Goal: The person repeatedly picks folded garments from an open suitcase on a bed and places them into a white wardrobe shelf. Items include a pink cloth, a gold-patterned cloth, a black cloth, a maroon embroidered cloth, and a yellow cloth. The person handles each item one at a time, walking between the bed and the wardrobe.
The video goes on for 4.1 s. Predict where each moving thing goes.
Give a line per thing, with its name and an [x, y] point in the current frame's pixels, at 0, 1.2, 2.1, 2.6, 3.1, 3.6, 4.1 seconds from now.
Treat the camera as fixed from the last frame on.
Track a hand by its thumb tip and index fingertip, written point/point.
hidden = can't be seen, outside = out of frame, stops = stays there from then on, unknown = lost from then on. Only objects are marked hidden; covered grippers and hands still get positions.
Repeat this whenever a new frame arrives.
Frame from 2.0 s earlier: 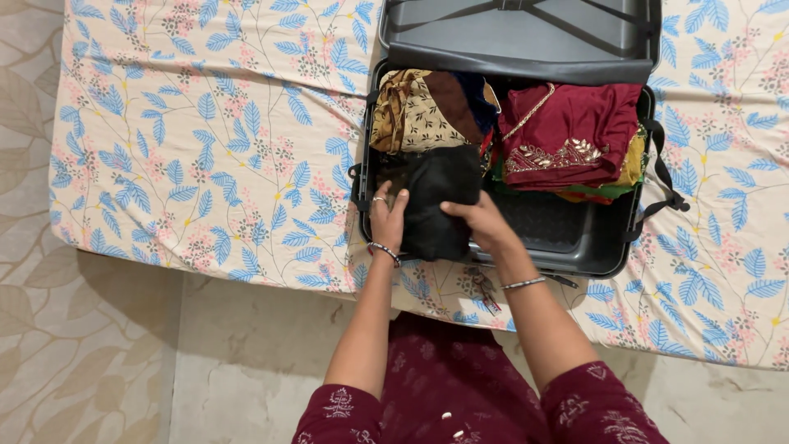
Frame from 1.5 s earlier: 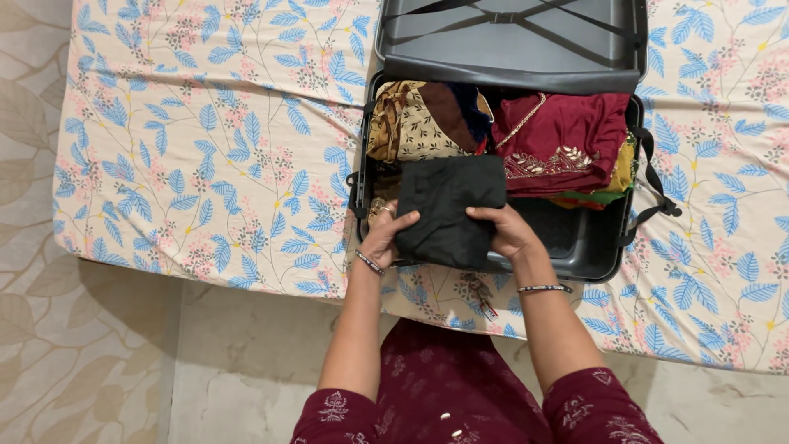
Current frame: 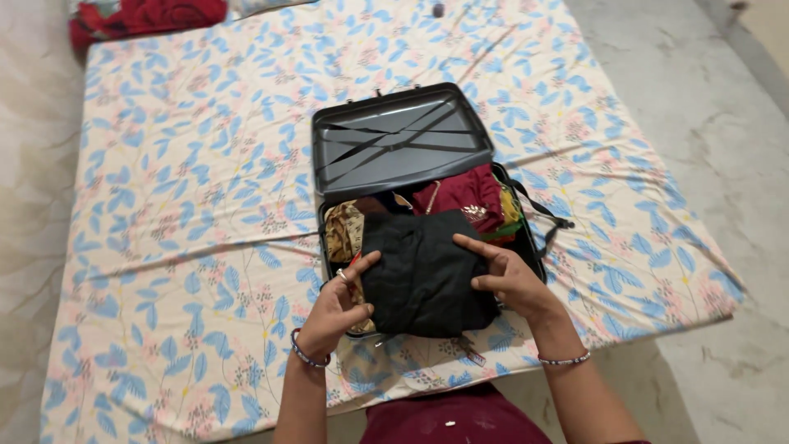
folded black garment: [424, 274] [559, 362] outside outside outside outside hidden
left hand: [369, 312]/[378, 259] [487, 310]/[544, 297] outside outside outside outside outside
right hand: [471, 288]/[457, 239] [564, 416]/[603, 382] outside outside outside outside unknown

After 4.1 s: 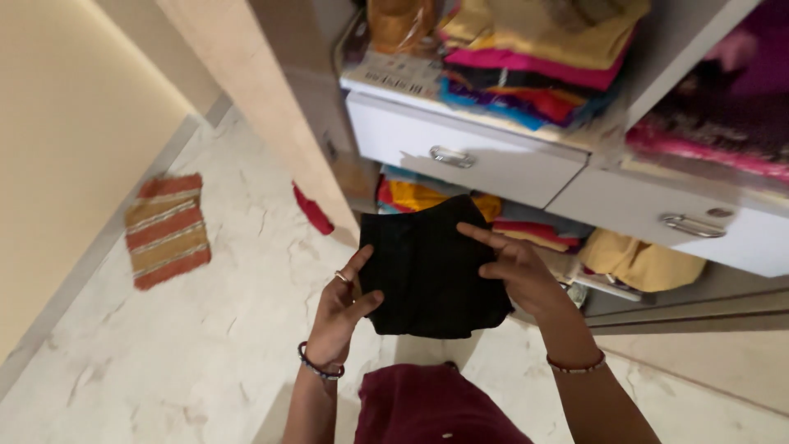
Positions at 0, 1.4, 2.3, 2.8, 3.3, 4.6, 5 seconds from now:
folded black garment: [432, 269] outside outside outside outside outside hidden
left hand: [379, 298]/[371, 286] [500, 19]/outside [551, 10]/outside [554, 1]/outside outside [403, 157]/[356, 130] [312, 266]/[250, 263]
right hand: [479, 274]/[458, 227] [597, 20]/outside [557, 2]/outside [560, 2]/outside outside [413, 150]/[433, 82] [332, 257]/[325, 196]

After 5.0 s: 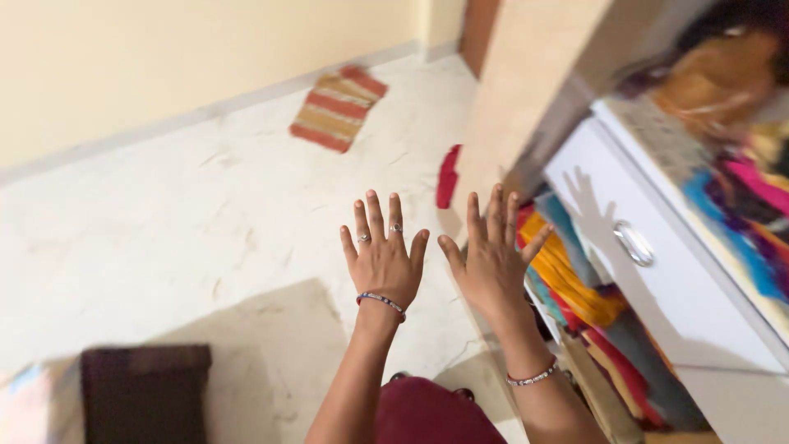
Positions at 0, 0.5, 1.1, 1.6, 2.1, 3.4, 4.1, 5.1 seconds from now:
left hand: [424, 232]/[391, 195] [278, 321]/[225, 307] outside outside outside outside outside outside
right hand: [442, 239]/[475, 193] [296, 314]/[304, 257] outside outside outside outside outside outside

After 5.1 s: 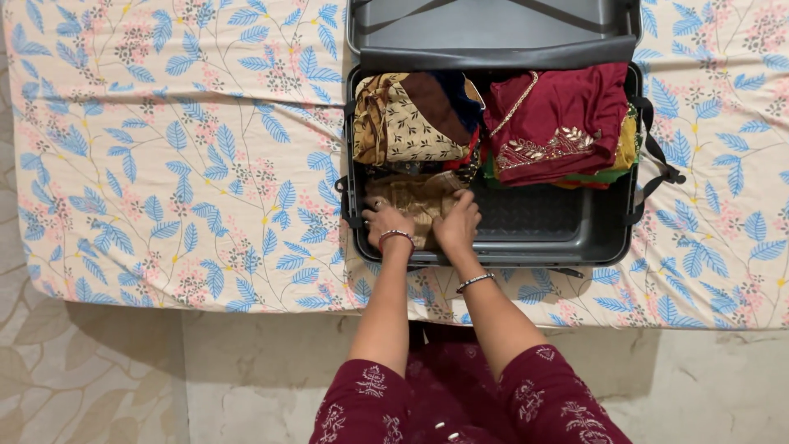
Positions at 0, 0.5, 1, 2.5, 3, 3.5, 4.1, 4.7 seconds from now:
folded golden-brown garment: [417, 203] [417, 210] [430, 233] outside outside outside outside outside
left hand: [410, 216]/[363, 199] [403, 220]/[391, 213] [405, 230]/[386, 205] [493, 345]/[534, 286] [504, 336]/[565, 294] [577, 377]/[661, 358] outside outside
right hand: [436, 220]/[458, 196] [432, 217]/[450, 202] [449, 230]/[458, 208] [601, 368]/[608, 327] [605, 407]/[621, 367] outside/[667, 424] outside outside

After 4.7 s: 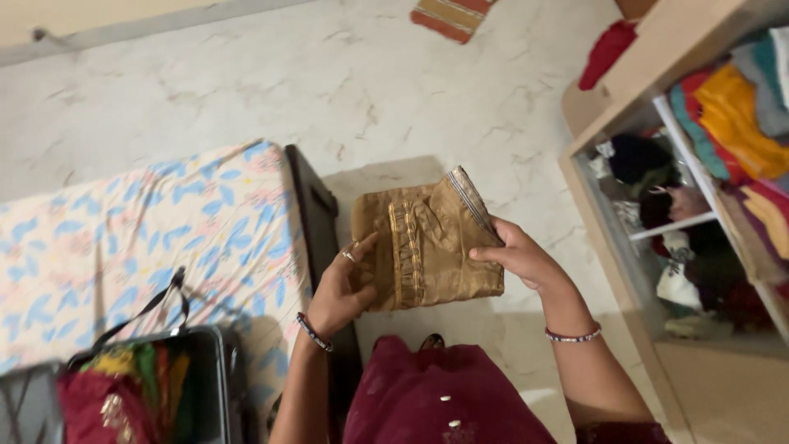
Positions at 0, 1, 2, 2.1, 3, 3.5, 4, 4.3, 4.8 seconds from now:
folded golden-brown garment: [427, 243] [483, 183] [620, 147] [648, 143] outside outside outside outside outside
left hand: [371, 291]/[373, 237] [424, 184]/[449, 138] [559, 112]/[611, 74] [588, 105]/[642, 66] outside outside outside outside outside
right hand: [472, 255]/[464, 226] [522, 199]/[524, 182] [673, 172]/[697, 148] [705, 167]/[727, 144] outside outside outside outside outside

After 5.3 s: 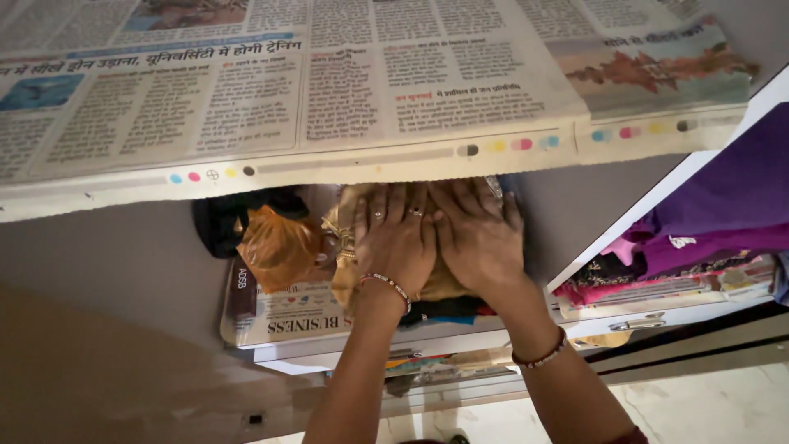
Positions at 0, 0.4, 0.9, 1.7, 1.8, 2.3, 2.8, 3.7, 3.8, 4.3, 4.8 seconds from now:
left hand: [429, 217]/[419, 183] [430, 215]/[421, 178] [433, 214]/[402, 178] [369, 327]/[314, 286] [361, 347]/[291, 303] outside outside unknown
right hand: [440, 215]/[435, 180] [440, 214]/[436, 177] [445, 220]/[455, 182] [455, 315]/[496, 250] [456, 339]/[501, 268] outside outside unknown

